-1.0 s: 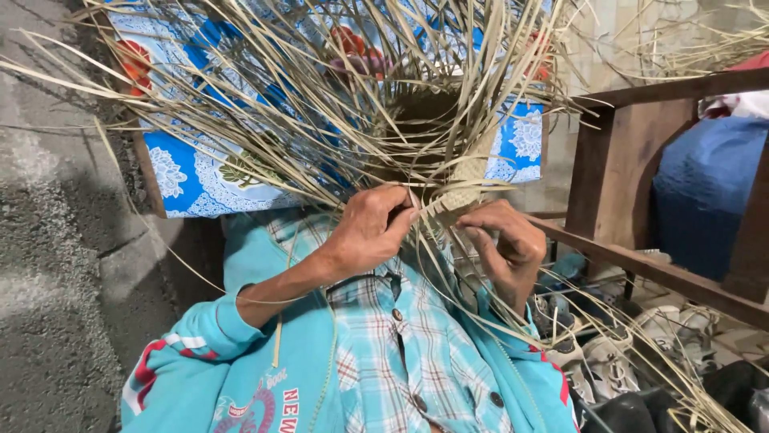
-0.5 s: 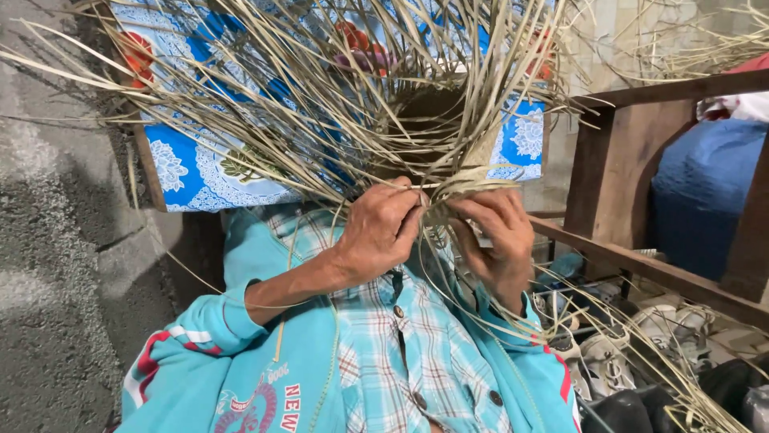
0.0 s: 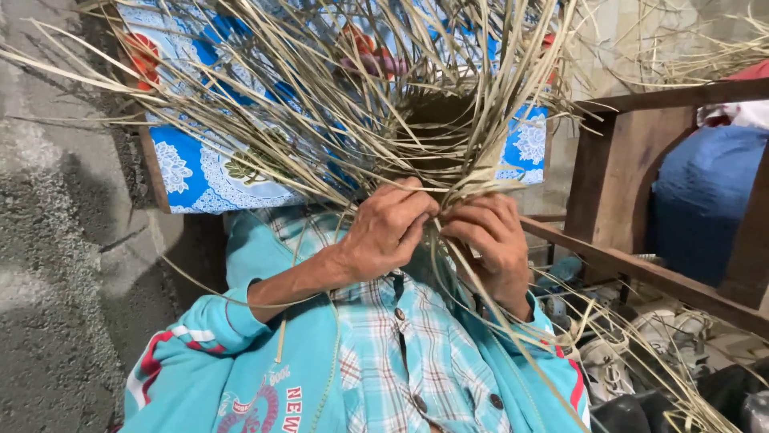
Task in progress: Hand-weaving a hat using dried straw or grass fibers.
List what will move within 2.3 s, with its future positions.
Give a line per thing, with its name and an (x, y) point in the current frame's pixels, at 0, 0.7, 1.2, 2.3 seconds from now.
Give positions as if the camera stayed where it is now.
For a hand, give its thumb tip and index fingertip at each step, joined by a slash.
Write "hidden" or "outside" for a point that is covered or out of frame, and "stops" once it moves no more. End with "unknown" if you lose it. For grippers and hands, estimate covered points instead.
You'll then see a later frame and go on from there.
partly woven straw hat: (440, 147) (447, 152) (450, 150) (457, 143)
left hand: (425, 210)/(436, 214) (442, 203)/(440, 206) (455, 205)/(453, 212) (458, 192)/(464, 201)
right hand: (437, 233)/(437, 229) (446, 231)/(447, 229) (457, 236)/(459, 231) (455, 217)/(460, 205)

